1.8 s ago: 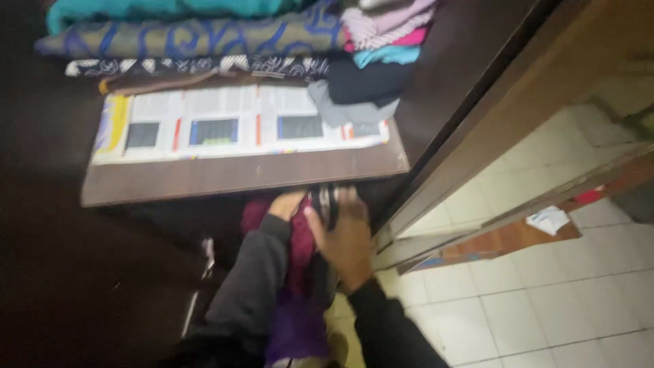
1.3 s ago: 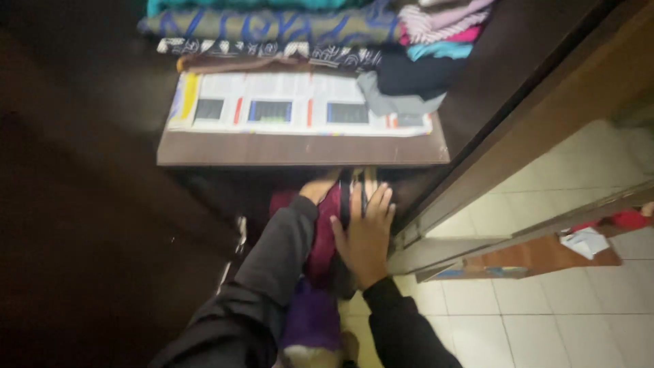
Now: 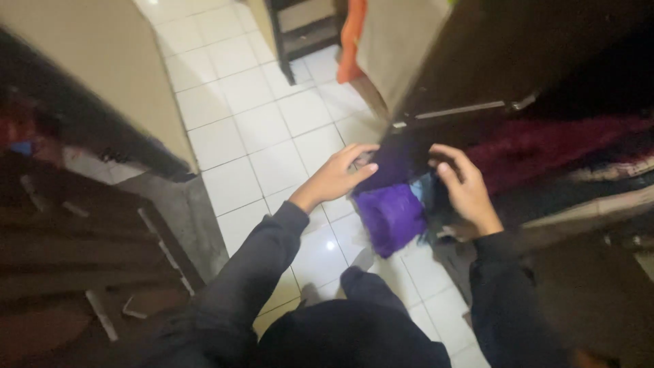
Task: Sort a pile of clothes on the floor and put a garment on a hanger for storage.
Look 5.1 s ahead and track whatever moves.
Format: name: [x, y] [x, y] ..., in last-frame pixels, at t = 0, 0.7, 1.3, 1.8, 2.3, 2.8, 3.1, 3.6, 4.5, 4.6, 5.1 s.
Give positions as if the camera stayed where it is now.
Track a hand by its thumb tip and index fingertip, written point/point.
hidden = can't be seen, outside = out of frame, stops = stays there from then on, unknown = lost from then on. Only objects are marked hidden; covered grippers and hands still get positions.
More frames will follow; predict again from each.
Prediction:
left hand: [374, 170]/[377, 149] [224, 107]/[225, 99] [163, 31]/[167, 29] outside outside outside outside outside outside outside outside
right hand: [442, 166]/[437, 147] [275, 98]/[266, 91] [216, 16]/[212, 19] outside outside outside outside outside outside outside outside

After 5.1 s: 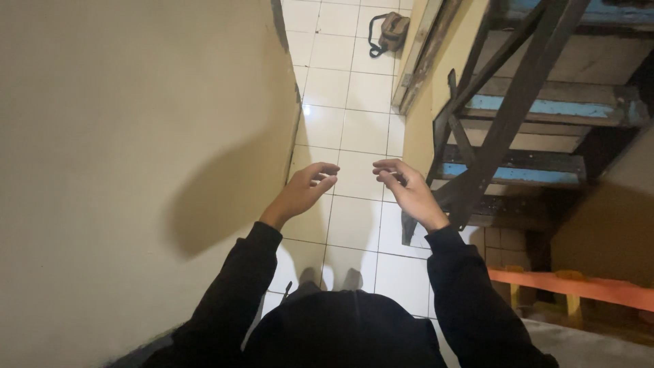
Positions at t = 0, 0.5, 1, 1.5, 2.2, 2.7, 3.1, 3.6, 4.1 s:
left hand: [335, 178]/[338, 170] [322, 158]/[324, 152] [315, 144]/[321, 140] [323, 116]/[326, 113] [342, 63]/[343, 63] [327, 18]/[331, 19] [329, 1]/[334, 4] outside outside
right hand: [383, 174]/[376, 165] [363, 152]/[359, 145] [352, 141]/[349, 134] [360, 109]/[356, 105] [387, 65]/[381, 63] [380, 33]/[375, 32] [378, 19]/[379, 7] outside outside

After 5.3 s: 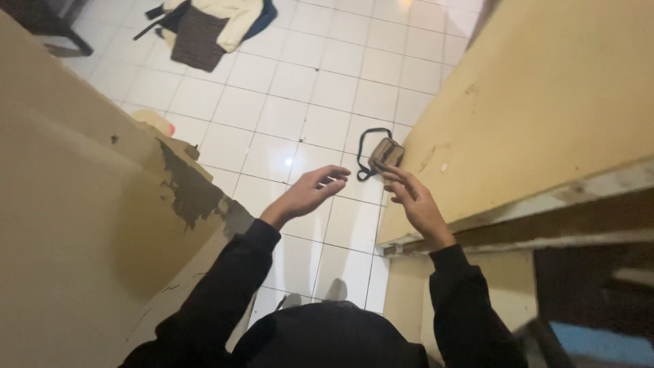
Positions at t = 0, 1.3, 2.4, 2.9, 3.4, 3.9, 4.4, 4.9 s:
left hand: [344, 183]/[348, 174] [353, 71]/[361, 71] outside outside outside outside outside outside
right hand: [394, 185]/[388, 169] [407, 69]/[392, 70] outside outside outside outside outside outside

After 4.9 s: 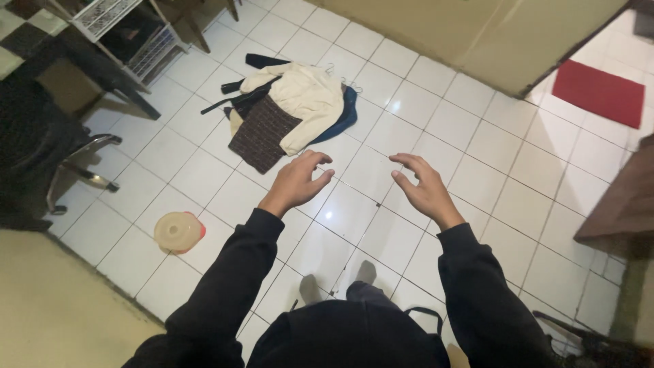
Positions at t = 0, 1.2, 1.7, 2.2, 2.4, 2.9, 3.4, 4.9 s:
left hand: [331, 173]/[328, 163] [327, 94]/[326, 93] [325, 29]/[343, 33] outside outside outside outside outside
right hand: [393, 175]/[391, 161] [410, 87]/[395, 100] [361, 39]/[340, 45] outside/[316, 0] outside outside outside outside

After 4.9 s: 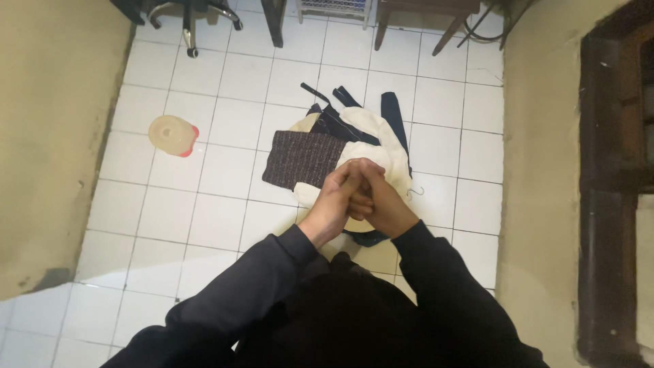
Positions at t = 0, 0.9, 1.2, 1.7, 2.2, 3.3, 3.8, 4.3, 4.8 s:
left hand: [360, 165]/[377, 172] [321, 184]/[326, 187] [330, 191]/[331, 188] [338, 169]/[336, 158] [333, 179]/[330, 169] [337, 176]/[333, 161] [317, 164]/[312, 155] [324, 167]/[324, 166] [323, 168]/[327, 158]
right hand: [366, 159]/[360, 190] [361, 173]/[357, 176] [355, 179]/[356, 180] [344, 174]/[351, 160] [338, 174]/[340, 160] [337, 168]/[339, 157] [326, 166]/[325, 153] [325, 171]/[326, 158] [334, 166]/[335, 151]

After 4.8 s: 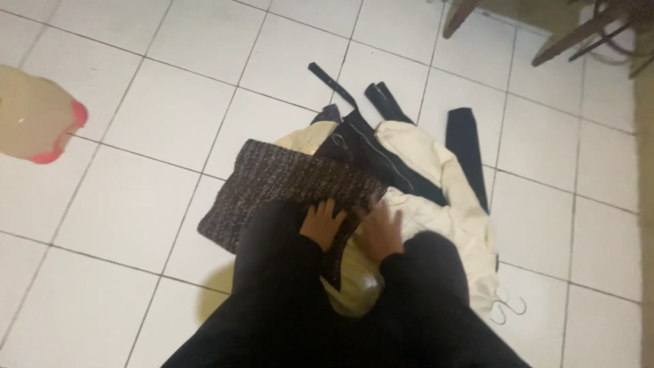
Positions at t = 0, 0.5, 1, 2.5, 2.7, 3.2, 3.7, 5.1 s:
left hand: [328, 233]/[339, 213] [331, 226]/[338, 212] [327, 224]/[332, 206] [332, 223]/[338, 210] [332, 225]/[336, 214] [337, 222]/[338, 209] [329, 218]/[335, 205] [322, 212]/[328, 195]
right hand: [353, 236]/[359, 206] [375, 218]/[378, 212] [370, 223]/[375, 209] [350, 227]/[351, 202] [349, 226]/[351, 208] [358, 226]/[359, 202] [376, 219]/[368, 201] [357, 232]/[362, 212]

